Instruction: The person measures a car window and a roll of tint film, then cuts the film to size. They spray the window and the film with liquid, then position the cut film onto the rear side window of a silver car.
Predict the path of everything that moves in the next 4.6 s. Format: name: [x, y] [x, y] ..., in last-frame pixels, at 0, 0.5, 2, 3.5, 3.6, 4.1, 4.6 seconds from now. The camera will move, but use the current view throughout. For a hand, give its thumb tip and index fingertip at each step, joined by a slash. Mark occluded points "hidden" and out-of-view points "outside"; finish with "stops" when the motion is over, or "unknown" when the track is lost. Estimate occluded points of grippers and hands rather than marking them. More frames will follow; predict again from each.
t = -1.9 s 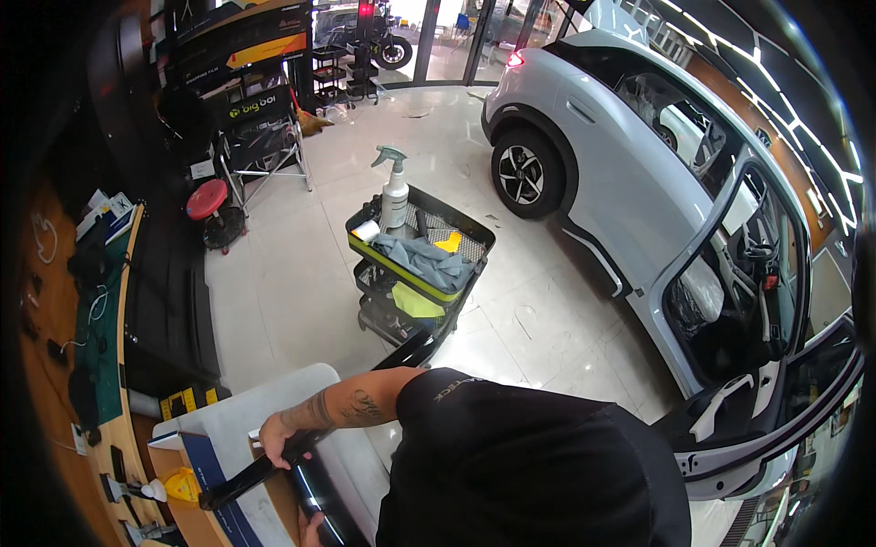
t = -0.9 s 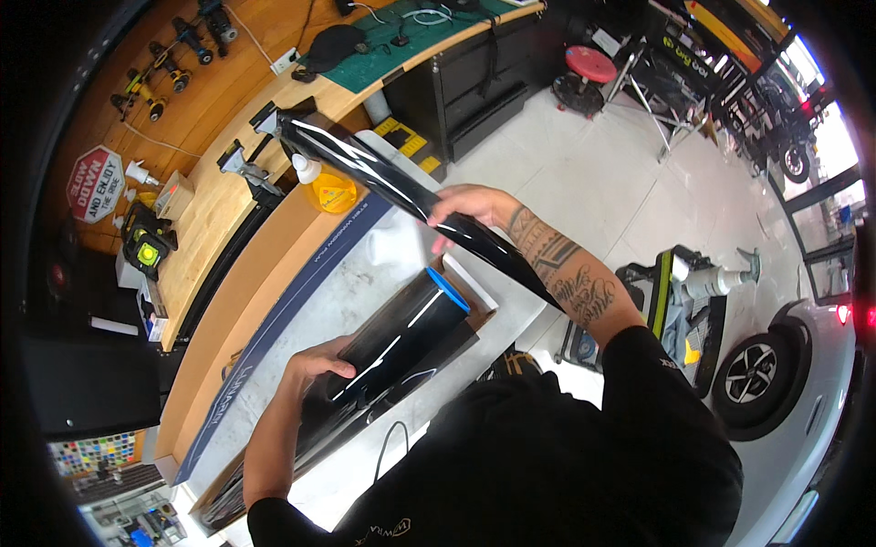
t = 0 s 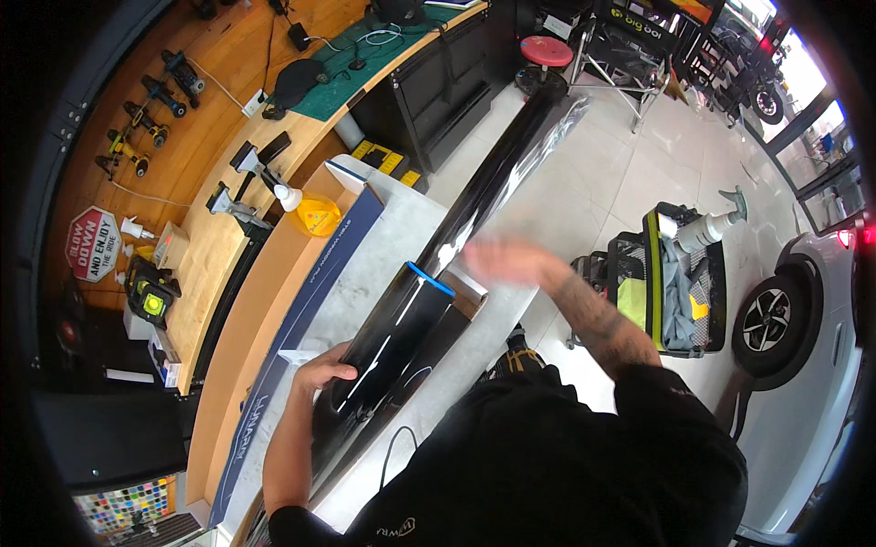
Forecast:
large black tint film roll: [359, 383] [353, 396] [364, 390] [383, 403] stops
long white cardboard box: [376, 417] [376, 417] [376, 417] [380, 401] [377, 405] [363, 442] [341, 479]
white roll end support: [468, 280] [468, 280] [449, 260] [460, 273] stops
black and green rolling cart: [657, 290] [657, 290] [657, 290] [667, 304] [667, 299] [662, 280] [640, 275]
left hand: [353, 377]/[368, 349] [364, 370]/[378, 341] [374, 373]/[388, 340] [442, 367]/[429, 352] [445, 367]/[434, 359] [422, 362]/[416, 364] [317, 491]/[314, 503]
right hand: [489, 231]/[478, 223] [473, 243]/[465, 243] [449, 265]/[457, 258] [657, 350]/[663, 340] [663, 337]/[665, 335] [657, 307]/[658, 307] [630, 289]/[635, 270]

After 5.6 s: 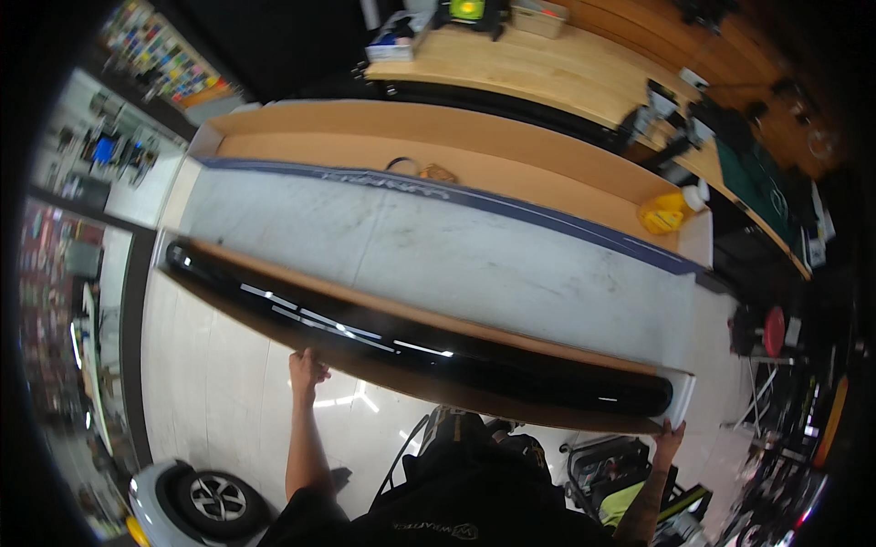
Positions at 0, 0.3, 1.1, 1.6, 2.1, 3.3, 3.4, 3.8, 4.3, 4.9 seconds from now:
large black tint film roll: [390, 350] [417, 348] [555, 364] hidden hidden hidden hidden hidden hidden hidden
long white cardboard box: [387, 358] [414, 357] [550, 370] hidden hidden hidden hidden hidden hidden hidden
white roll end support: [680, 399] [675, 413] [664, 385] hidden hidden hidden hidden hidden hidden hidden
orange and black tape measure: [438, 174] [438, 174] [560, 450] outside outside hidden hidden hidden outside outside
left hand: [309, 348]/[320, 360] [326, 293]/[322, 304] [587, 154]/[584, 132] outside outside unknown
right hand: [668, 421]/[672, 418] [662, 429]/[669, 429] [507, 539]/[510, 546] outside outside outside outside outside outside outside

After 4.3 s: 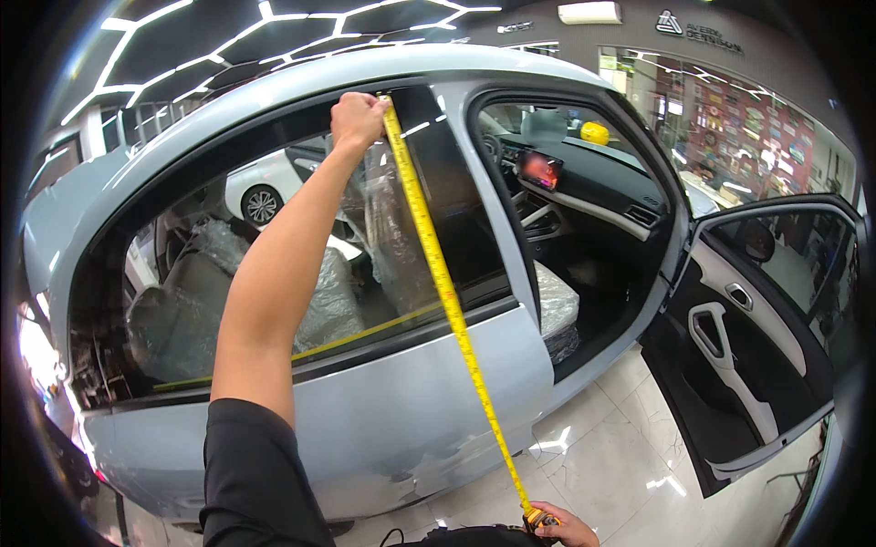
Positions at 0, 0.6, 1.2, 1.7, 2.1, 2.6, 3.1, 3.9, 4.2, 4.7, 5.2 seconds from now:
orange and black tape measure: [539, 522] [544, 491] [539, 468] [537, 475] [531, 487] [511, 413] [485, 272] [494, 199] [503, 193] [513, 198] [633, 541]
left hand: [385, 102]/[381, 111] [380, 83]/[375, 95] [379, 79]/[372, 103] [383, 85]/[376, 103] [359, 85]/[357, 99] [144, 337]/[148, 338] [133, 324]/[134, 326] [106, 331]/[111, 334] [108, 332]/[112, 335] [113, 325]/[117, 325] unknown
right hand: [533, 533]/[526, 509] [532, 505]/[522, 487] [535, 481]/[522, 470] [530, 484]/[517, 474] [536, 485]/[527, 468] [567, 388]/[551, 360] [508, 291]/[490, 260] [504, 218]/[481, 204] [512, 210]/[488, 198] [522, 218]/[498, 204] outside/[609, 539]

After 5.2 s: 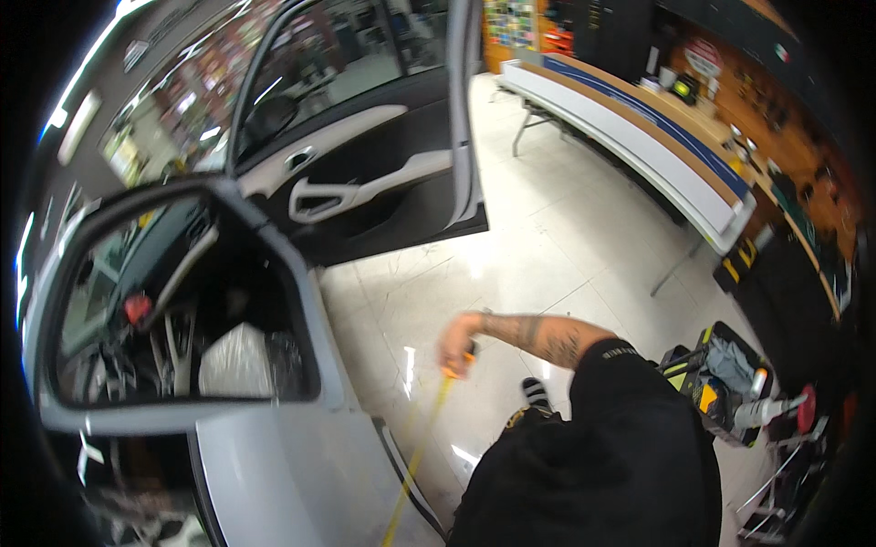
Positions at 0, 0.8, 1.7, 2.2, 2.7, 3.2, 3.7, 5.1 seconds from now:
orange and black tape measure: [460, 360] [589, 242] [769, 138] [788, 191] [778, 184] [783, 157] [771, 141] [755, 121]
right hand: [462, 382]/[455, 379] [584, 238]/[584, 248] [828, 253]/[831, 255] [787, 196]/[796, 202] [767, 186]/[780, 191] [786, 160]/[784, 153] [771, 137]/[772, 133] [753, 119]/[755, 118]

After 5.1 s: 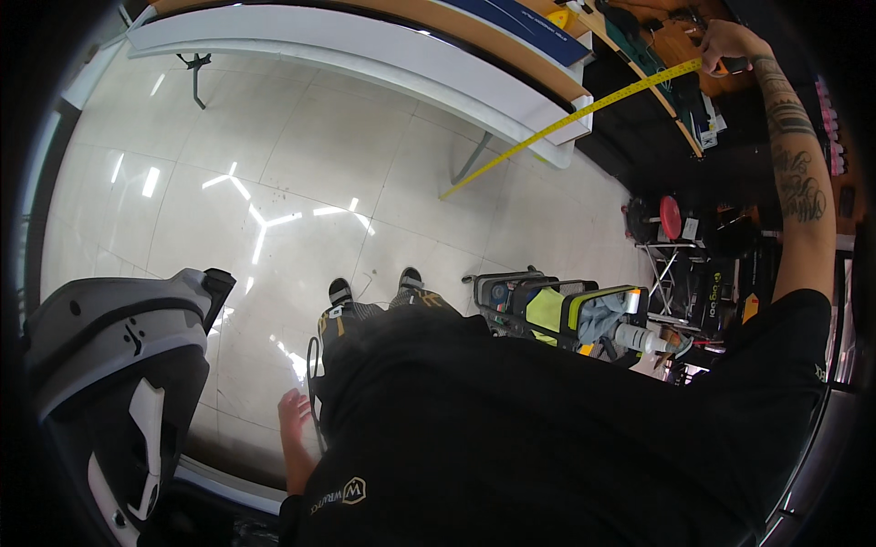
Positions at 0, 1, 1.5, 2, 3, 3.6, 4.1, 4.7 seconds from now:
orange and black tape measure: [714, 63] [714, 57] [713, 54] [711, 49] [699, 53] [680, 55] [679, 65] [677, 75]
left hand: [297, 392]/[297, 389] [301, 391]/[302, 388] [299, 389]/[300, 385] [299, 385]/[299, 381] [402, 58]/[411, 37] [410, 47]/[408, 47] [406, 56]/[419, 36] [297, 288]/[298, 289]
right hand: [717, 65]/[711, 52] [713, 62]/[707, 47] [713, 59]/[705, 41] [709, 54]/[703, 39] [708, 69]/[714, 60] [707, 65]/[715, 56] [714, 76]/[723, 65] [720, 84]/[723, 70]

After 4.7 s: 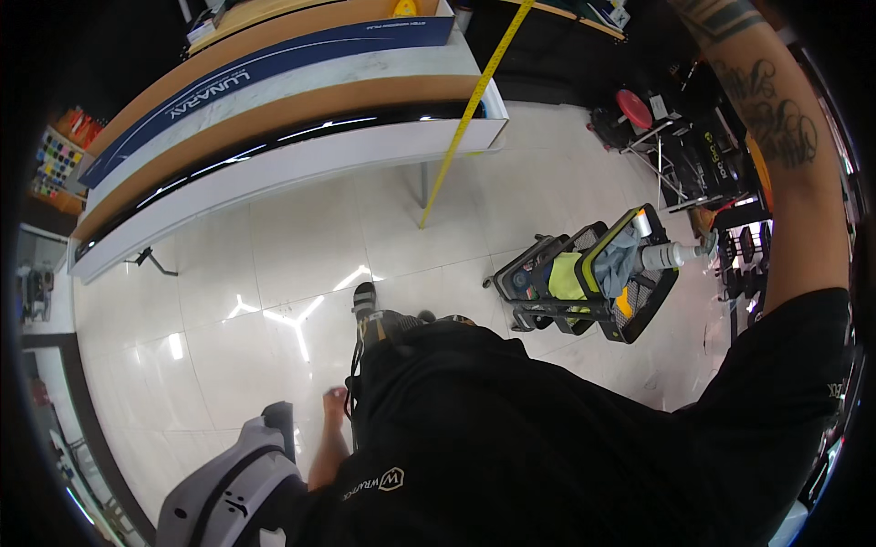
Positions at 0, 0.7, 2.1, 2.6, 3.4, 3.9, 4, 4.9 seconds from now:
orange and black tape measure: [526, 5] outside outside outside outside outside outside [532, 10]
left hand: [343, 389]/[345, 388] [341, 397]/[342, 394] [352, 406]/[355, 402] stops
right hand: outside outside outside outside outside [553, 5]/outside [547, 10]/outside [540, 27]/[549, 4]

